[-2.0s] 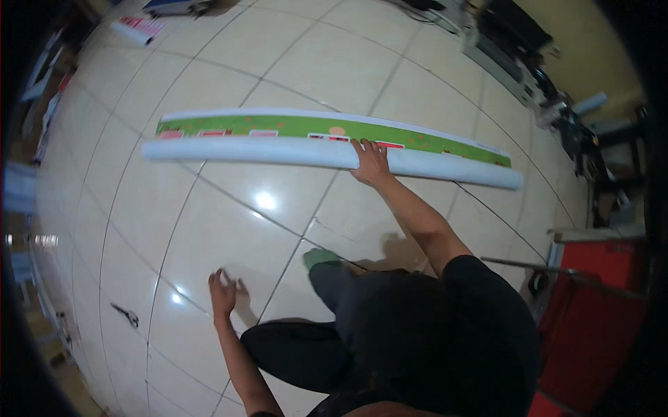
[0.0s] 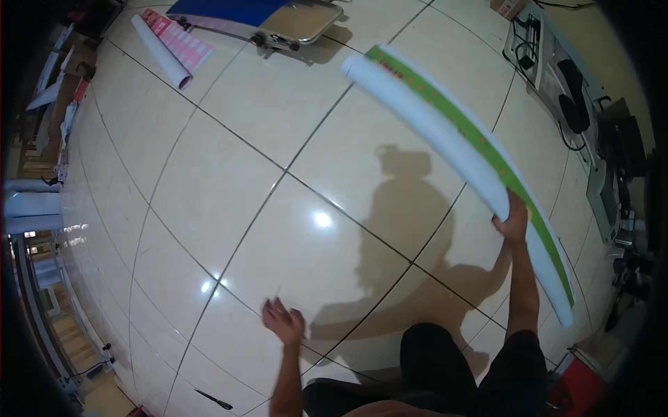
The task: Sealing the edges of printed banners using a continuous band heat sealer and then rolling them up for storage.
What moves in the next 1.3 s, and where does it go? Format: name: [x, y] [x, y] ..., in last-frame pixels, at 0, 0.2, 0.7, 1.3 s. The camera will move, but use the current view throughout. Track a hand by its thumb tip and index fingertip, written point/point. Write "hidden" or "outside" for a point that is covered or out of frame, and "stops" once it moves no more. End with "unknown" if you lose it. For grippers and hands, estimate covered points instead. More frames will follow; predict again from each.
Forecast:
rolled green and white banner: [499, 188] [479, 131] [505, 123] [353, 81]
left hand: [289, 307]/[273, 296] [224, 213]/[206, 207] [228, 205]/[207, 198] [233, 203]/[214, 198]
right hand: [494, 223]/[503, 194] [497, 168]/[500, 140] [513, 162]/[522, 147] [229, 121]/[223, 99]

